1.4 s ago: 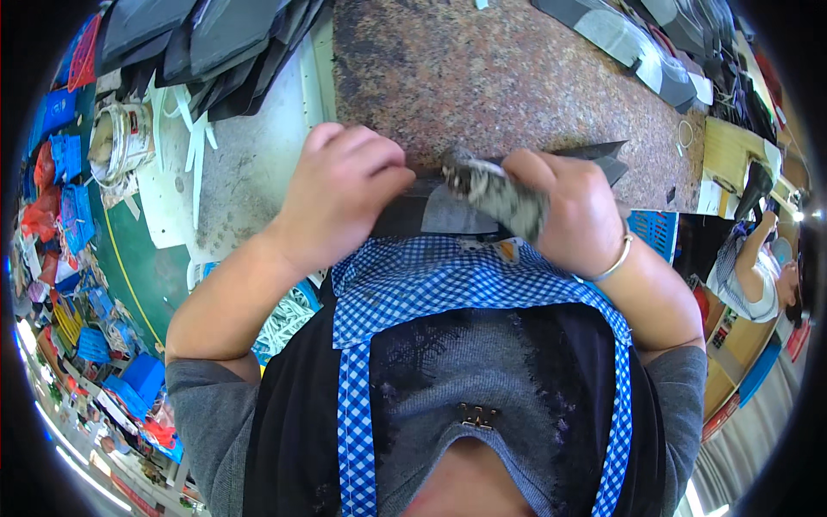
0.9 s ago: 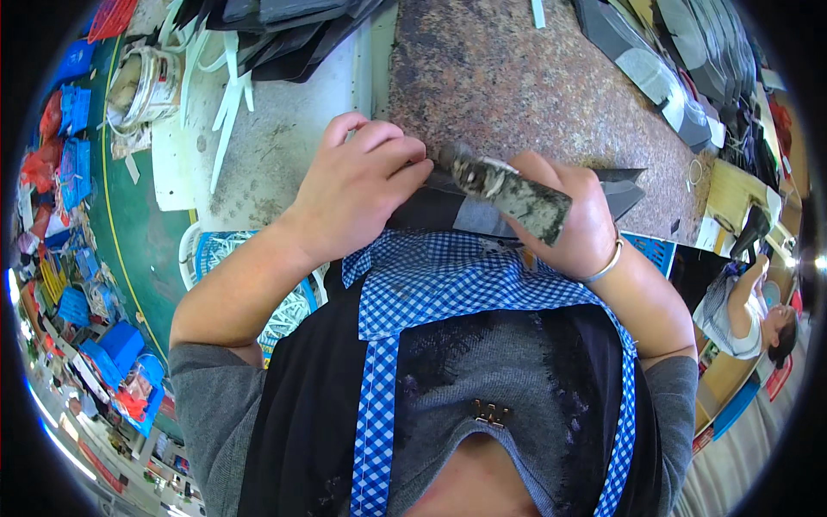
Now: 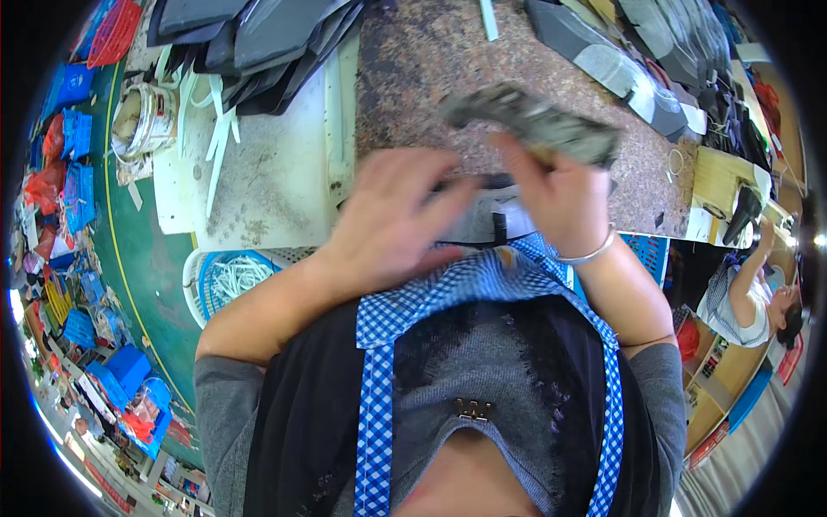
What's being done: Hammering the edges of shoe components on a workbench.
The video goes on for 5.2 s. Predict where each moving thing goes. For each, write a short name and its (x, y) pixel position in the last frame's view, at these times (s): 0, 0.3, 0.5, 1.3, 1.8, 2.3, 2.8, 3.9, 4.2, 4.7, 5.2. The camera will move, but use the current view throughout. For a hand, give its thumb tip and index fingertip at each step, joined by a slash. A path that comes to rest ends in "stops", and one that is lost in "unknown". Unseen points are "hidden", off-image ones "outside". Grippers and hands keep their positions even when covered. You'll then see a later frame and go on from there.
worn metal hammer: (536, 125) (715, 154) (727, 167) (625, 198) (645, 207) (628, 179) (604, 199) (555, 222) (527, 231) (487, 232) (498, 197)
black shoe component with gray patch: (488, 213) (501, 56) (385, 40) stops
black shoe component with gray patch: (615, 72) (615, 72) (615, 72) (505, 204) (473, 185) (503, 199) (503, 198) (502, 216) (479, 218) (449, 224) (461, 227)
left hand: (446, 233)/(454, 197) (456, 119)/(490, 72) (561, 88)/(587, 45) (494, 191)/(487, 168) (570, 181)/(582, 166) (569, 191)/(584, 179) (556, 187)/(562, 179) (498, 207)/(515, 193) (459, 206)/(478, 190) (418, 205)/(435, 192) (401, 206)/(414, 194)
right hand: (498, 145)/(512, 125) (695, 152)/(693, 151) (709, 156)/(707, 164) (594, 212)/(604, 193) (619, 212)/(626, 204) (615, 196)/(634, 195) (603, 209)/(621, 202) (559, 228)/(577, 220) (538, 229)/(556, 218) (497, 224)/(516, 210) (477, 222)/(495, 202)

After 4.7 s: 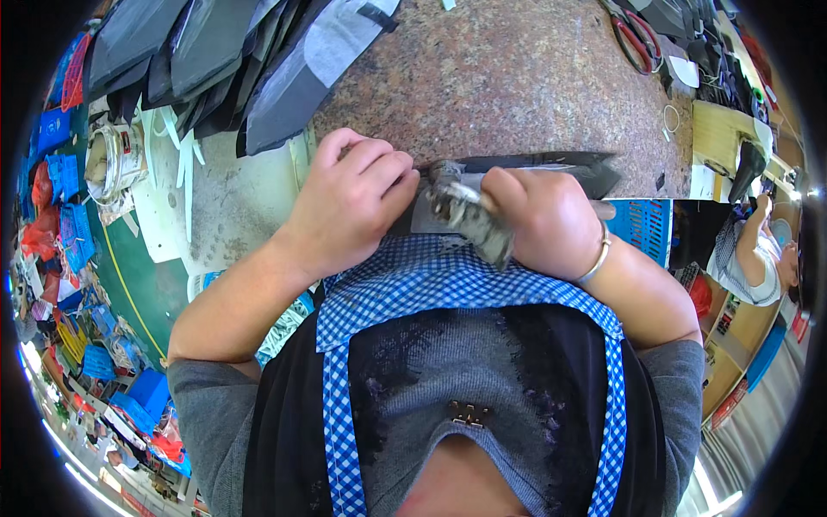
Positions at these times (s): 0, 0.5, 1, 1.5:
worn metal hammer: (472, 217) (480, 178) (443, 181) (425, 177)
left hand: (395, 196)/(411, 180) (377, 201)/(389, 186) (372, 201)/(382, 183) (371, 188)/(363, 164)
right hand: (482, 207)/(501, 190) (460, 208)/(477, 183) (441, 200)/(469, 175) (427, 193)/(453, 170)

